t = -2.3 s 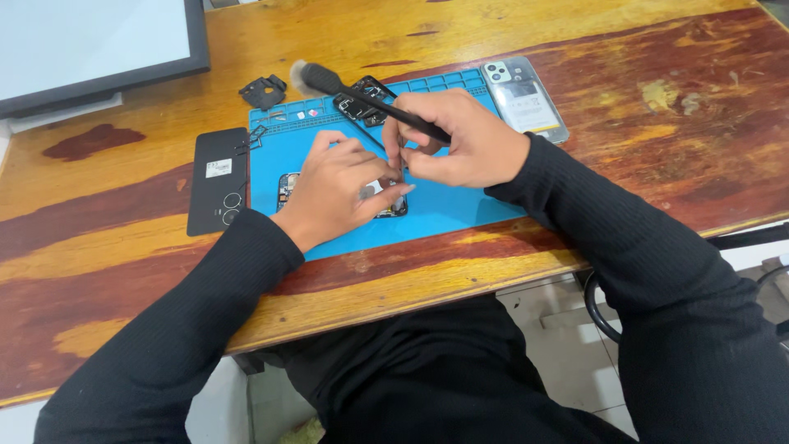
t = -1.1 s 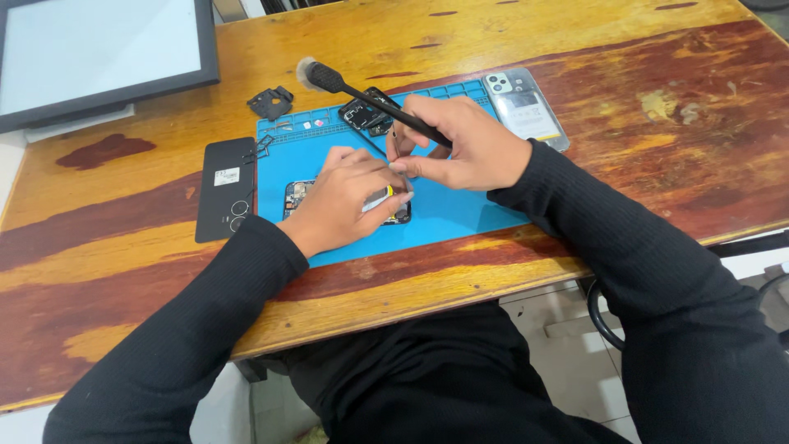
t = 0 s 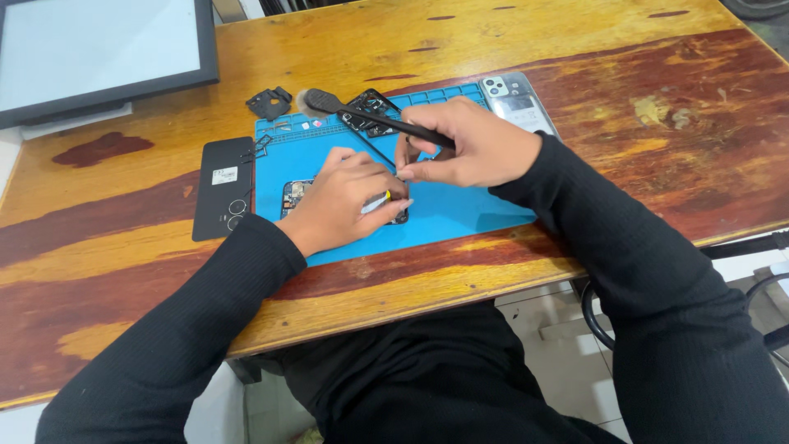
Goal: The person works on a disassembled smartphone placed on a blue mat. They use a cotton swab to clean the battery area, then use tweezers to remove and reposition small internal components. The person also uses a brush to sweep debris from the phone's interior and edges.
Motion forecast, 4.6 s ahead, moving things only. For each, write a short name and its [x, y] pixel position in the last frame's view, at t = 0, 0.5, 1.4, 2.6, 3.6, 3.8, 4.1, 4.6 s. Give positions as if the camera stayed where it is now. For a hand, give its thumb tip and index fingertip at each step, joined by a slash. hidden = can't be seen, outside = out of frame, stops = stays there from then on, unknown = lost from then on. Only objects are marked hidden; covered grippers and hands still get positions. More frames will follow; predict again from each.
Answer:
black cleaning brush: [378, 120] [406, 81] [411, 61] [421, 66] [483, 63] [416, 106] [352, 100] [408, 67]
flat metal pry tool: [406, 154] [418, 152] [415, 147] [422, 150] [453, 152] [433, 158] [383, 158] [380, 145]
left hand: [403, 207]/[399, 200] [389, 207]/[386, 197] [395, 225]/[394, 198] [394, 230]/[393, 186] [386, 226]/[380, 182] [395, 222]/[380, 183] [403, 199]/[389, 199] [389, 180]/[388, 182]
right hand: [407, 177]/[437, 154] [419, 158]/[459, 125] [417, 136]/[444, 114] [424, 152]/[463, 121] [458, 140]/[497, 135] [426, 148]/[462, 140] [370, 142]/[411, 152] [432, 73]/[449, 106]

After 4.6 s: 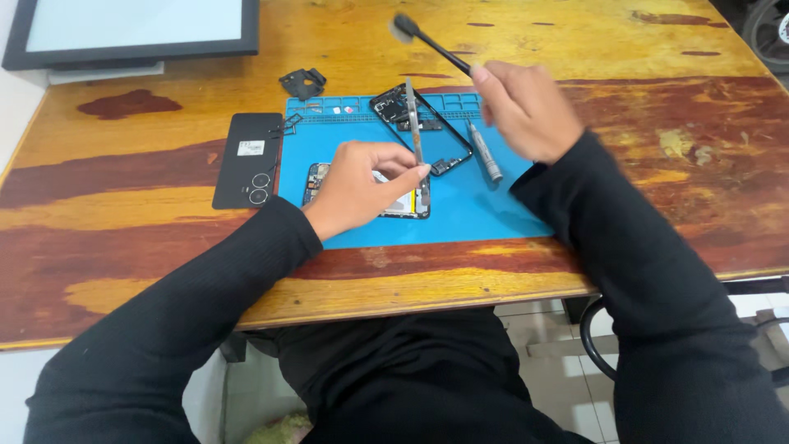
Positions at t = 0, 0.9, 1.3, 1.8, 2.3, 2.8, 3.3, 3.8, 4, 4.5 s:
black cleaning brush: [459, 64] [474, 121] stops
flat metal pry tool: [417, 138] [423, 156] [439, 139] [481, 112] [470, 139] [471, 124] [456, 141] [446, 154] [457, 141] [471, 114]
small black circuit board: hidden hidden hidden [421, 181] [421, 181] [421, 181] [421, 181] [421, 181] [422, 189] [422, 197]
left hand: [421, 174]/[418, 176] [423, 164]/[431, 172] [416, 172]/[412, 170] [398, 220]/[396, 166] [390, 208]/[379, 155] [393, 213]/[387, 160] [396, 219]/[391, 165] [393, 221]/[397, 166] [404, 221]/[410, 185] [410, 213]/[407, 195]
right hand: [479, 74]/[488, 110] [430, 173]/[411, 147] [427, 169]/[429, 108] [459, 112]/[450, 120] [466, 149]/[467, 171] [455, 139]/[451, 153] [439, 157]/[441, 173] [432, 175]/[444, 189] [441, 157]/[437, 170] [460, 113]/[455, 133]

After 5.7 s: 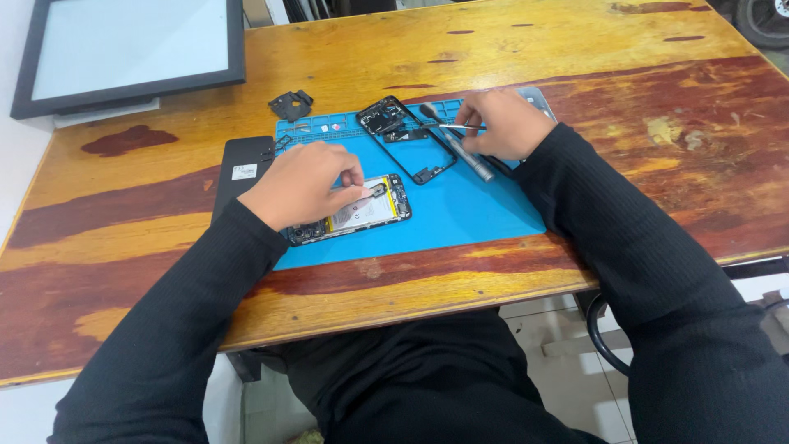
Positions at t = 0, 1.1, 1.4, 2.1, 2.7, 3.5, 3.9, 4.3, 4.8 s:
black cleaning brush: [475, 143] [430, 177] [429, 178] [434, 178] [451, 183] [453, 176] [455, 183] [459, 181] [453, 191]
flat metal pry tool: [466, 126] [437, 177] [432, 177] [433, 179] [456, 179] [456, 172] [457, 179] [461, 178] [456, 189]
small black circuit board: [376, 191] [369, 196] [367, 198] [373, 205] [380, 207] stops
left hand: [364, 194]/[351, 186] [370, 216]/[373, 179] [368, 217]/[370, 182] [374, 226]/[380, 191] [372, 233]/[382, 197] stops
right hand: [466, 145]/[464, 123] [422, 189]/[412, 187] [413, 191]/[391, 179] [427, 192]/[403, 184] [453, 194]/[431, 191] [452, 185]/[434, 179] [450, 193]/[432, 190] [457, 193]/[437, 189] [454, 207]/[436, 200]

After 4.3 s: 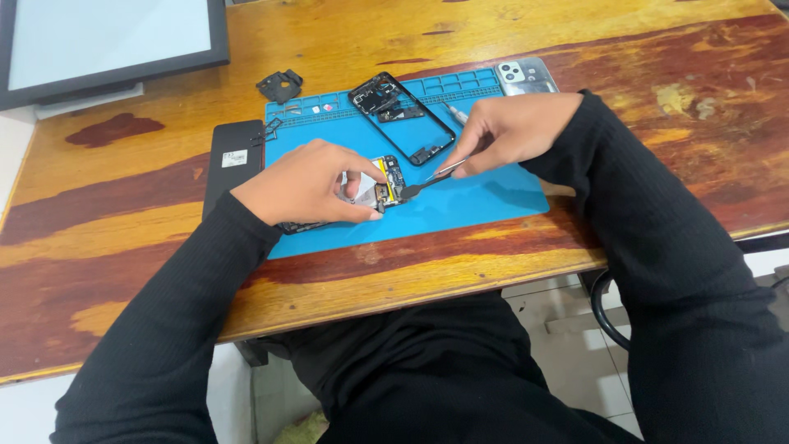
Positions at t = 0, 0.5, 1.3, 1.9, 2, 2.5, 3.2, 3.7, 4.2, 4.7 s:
black cleaning brush: [460, 166] [454, 178] [436, 190] [449, 160] [457, 140] [455, 149] [454, 146] [448, 148] [449, 156] [445, 155]
flat metal pry tool: [461, 163] [456, 175] [439, 187] [456, 154] [460, 138] [456, 149] [454, 147] [448, 149] stops
small black circuit board: [381, 194] [380, 194] [378, 191] [376, 188] [377, 186] [377, 187] [367, 172] stops
left hand: [373, 223]/[379, 186] [373, 223]/[379, 186] [363, 214]/[378, 180] [363, 212]/[378, 179] [368, 213]/[377, 176] [367, 213]/[372, 179] [357, 190]/[367, 169] stops
right hand: [457, 179]/[437, 175] [455, 193]/[435, 187] [438, 204]/[418, 198] [454, 175]/[436, 167] [458, 156]/[440, 149] [452, 161]/[428, 154] [448, 161]/[424, 151] [436, 164]/[416, 155] [442, 174]/[421, 166] [437, 169]/[413, 158]

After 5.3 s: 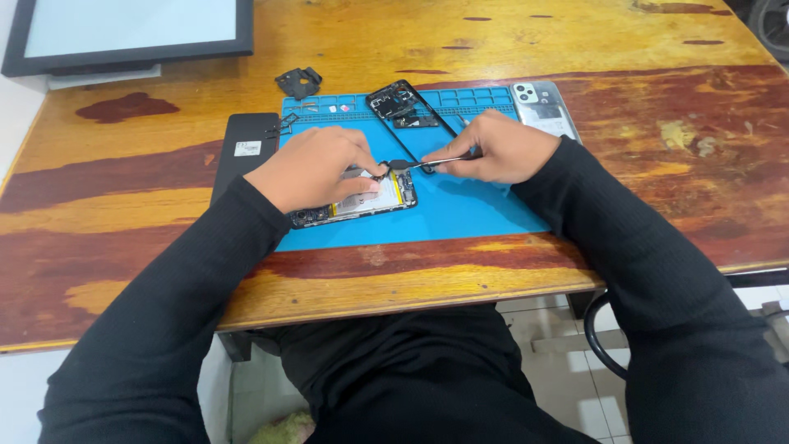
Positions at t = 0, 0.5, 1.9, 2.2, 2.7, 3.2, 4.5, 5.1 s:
black cleaning brush: [455, 158] [461, 165] [448, 166] [456, 161] [477, 168] [440, 191] [409, 211] [389, 219]
flat metal pry tool: [455, 159] [462, 166] [448, 167] [458, 161] [479, 168] [442, 195] [417, 212] [402, 224]
small black circuit board: [381, 171] [382, 176] [394, 181] [405, 183] [422, 185] stops
left hand: [376, 189]/[380, 174] [380, 197]/[380, 177] [388, 206]/[395, 168] [386, 203]/[392, 174] [370, 194]/[369, 174] [346, 205]/[345, 169] [354, 209]/[341, 170] [352, 206]/[342, 168]
right hand: [447, 169]/[422, 156] [454, 183]/[434, 172] [441, 180]/[423, 169] [454, 176]/[434, 165] [474, 185]/[461, 176] [446, 204]/[421, 195] [421, 222]/[394, 211] [405, 234]/[382, 225]

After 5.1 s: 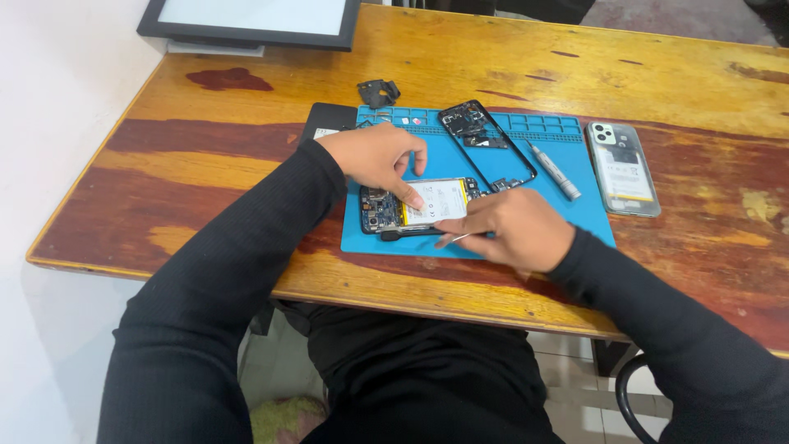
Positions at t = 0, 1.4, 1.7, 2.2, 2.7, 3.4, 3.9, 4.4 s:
black cleaning brush: [450, 229] [506, 211] [527, 212] [559, 206] [559, 203] [555, 203] [538, 184] [506, 169]
flat metal pry tool: [462, 237] [516, 206] [544, 201] [576, 187] [576, 186] [573, 187] [562, 168] [539, 165]
opened smartphone with exposed battery: [419, 205] [421, 209] [419, 207] [420, 208] [423, 205] [422, 210] [443, 184] [428, 158]
left hand: [416, 210]/[411, 173] [417, 213]/[412, 177] [416, 211]/[412, 178] [414, 212]/[410, 178] [438, 226]/[427, 176] [444, 235]/[434, 166] [461, 157]/[440, 165] [411, 104]/[421, 102]
right hand: [463, 247]/[443, 234] [505, 223]/[499, 213] [530, 222]/[525, 216] [556, 213]/[568, 219] [557, 209]/[569, 214] [554, 211]/[567, 215] [539, 181]/[556, 196] [514, 171]/[520, 175]

